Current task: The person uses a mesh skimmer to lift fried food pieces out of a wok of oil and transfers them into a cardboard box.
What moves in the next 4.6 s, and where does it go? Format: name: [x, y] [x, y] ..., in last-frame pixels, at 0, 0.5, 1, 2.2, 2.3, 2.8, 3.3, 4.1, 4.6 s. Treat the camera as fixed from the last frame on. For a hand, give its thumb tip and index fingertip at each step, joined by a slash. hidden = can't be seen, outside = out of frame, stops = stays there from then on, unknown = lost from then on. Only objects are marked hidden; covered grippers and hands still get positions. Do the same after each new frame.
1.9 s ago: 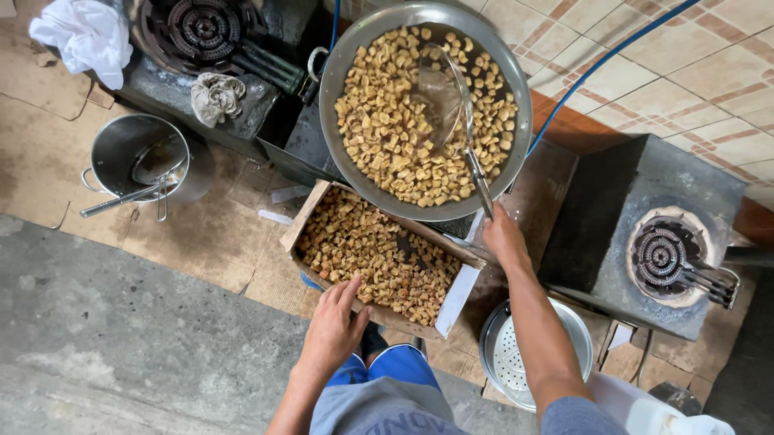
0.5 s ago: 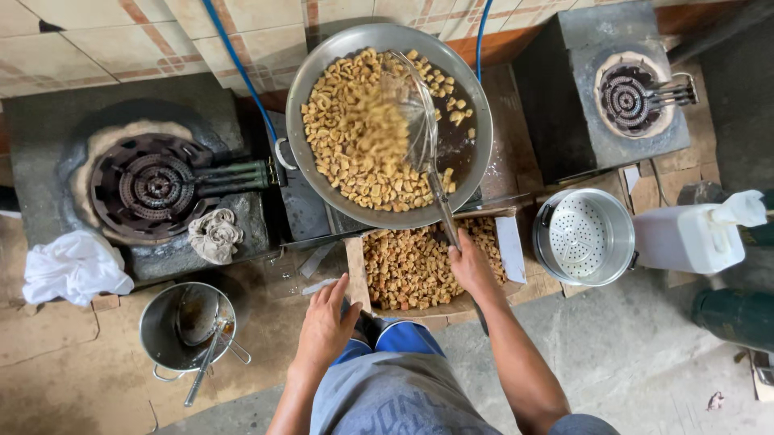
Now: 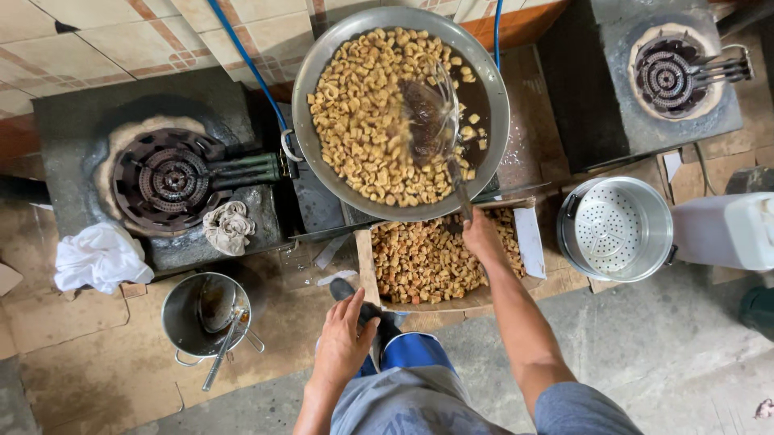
wire mesh skimmer with long black handle: [449, 152] [472, 170] [404, 195] [419, 177] [432, 185] [373, 220] [382, 195] [403, 197] [419, 221]
left hand: [374, 323]/[359, 289] [334, 287]/[331, 249] [262, 274]/[265, 238] [282, 283]/[283, 247] [281, 282]/[283, 246] [219, 274]/[225, 238] [200, 256]/[204, 221] [311, 283]/[313, 250] [367, 303]/[388, 285]
right hand: [468, 223]/[474, 212] [455, 265]/[475, 245] [368, 246]/[370, 245] [407, 276]/[425, 255] [409, 278]/[431, 256] [296, 249]/[307, 250] [329, 249]/[348, 246] [385, 263]/[388, 259] [407, 307]/[407, 302]

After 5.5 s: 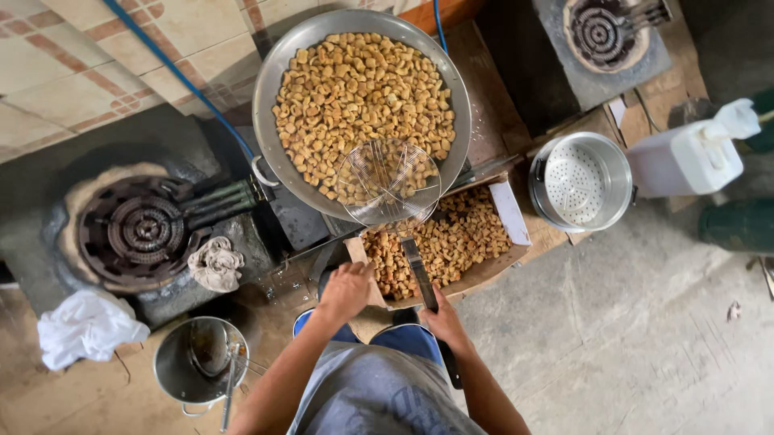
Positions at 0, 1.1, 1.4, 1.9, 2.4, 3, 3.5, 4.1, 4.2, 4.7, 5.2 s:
wire mesh skimmer with long black handle: [403, 227] [443, 181] [458, 156] [446, 118] [415, 108] [385, 99] [386, 116] [388, 152] [381, 161] [391, 164] [420, 176]
left hand: [364, 284]/[371, 265] [415, 268]/[405, 247] [416, 267]/[408, 246] [402, 258]/[396, 237] [370, 263]/[362, 243] [360, 264]/[353, 241] [358, 262]/[350, 240] [361, 259]/[353, 238] [362, 259]/[354, 237] [369, 259]/[361, 237] [382, 266]/[371, 245]
right hand: [423, 309]/[436, 281] [503, 246]/[504, 228] [484, 209]/[487, 193] [477, 174]/[479, 162] [453, 161]/[456, 149] [434, 142]/[434, 128] [441, 157]/[440, 144] [449, 201]/[448, 186] [441, 207]/[440, 192] [449, 212]/[450, 192] [494, 215]/[490, 194]

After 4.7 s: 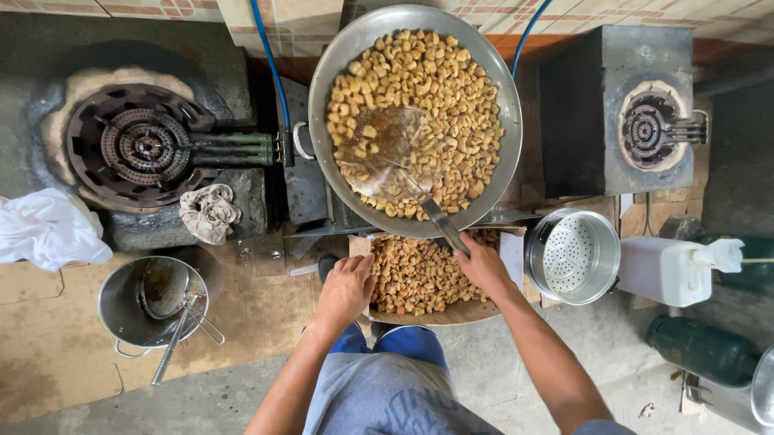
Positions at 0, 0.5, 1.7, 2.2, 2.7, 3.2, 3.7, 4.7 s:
wire mesh skimmer with long black handle: [414, 188] [438, 209] [470, 194] [453, 148] [417, 169] [411, 194] [436, 196] [482, 140]
left hand: [372, 280]/[370, 255] [383, 291]/[378, 266] [416, 299]/[411, 275] [393, 300]/[390, 275] [369, 282]/[369, 258] [361, 280]/[357, 256] [373, 292]/[369, 267] [428, 338]/[416, 314]
right hand: [457, 253]/[462, 233] [499, 269]/[498, 247] [503, 253]/[506, 241] [475, 209]/[479, 199] [442, 228]/[448, 213] [456, 254]/[460, 239] [489, 254]/[489, 233] [505, 217]/[512, 205]

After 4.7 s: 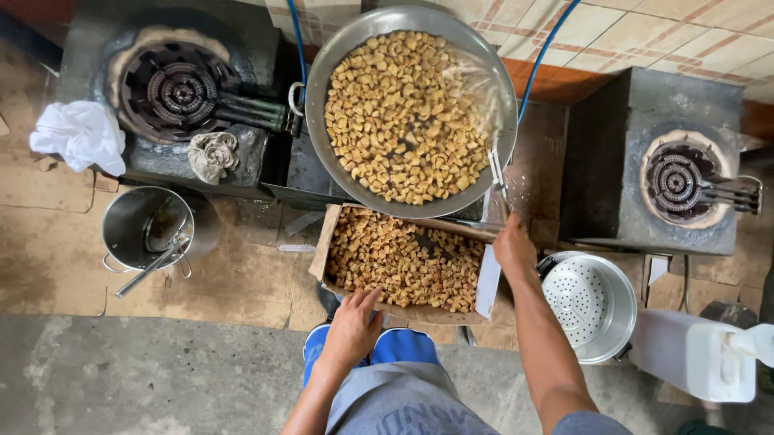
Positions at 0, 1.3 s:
wire mesh skimmer with long black handle: [491, 147] [456, 164]
left hand: [382, 314]/[377, 287] [381, 300]/[374, 272]
right hand: [503, 229]/[513, 219] [464, 219]/[465, 219]

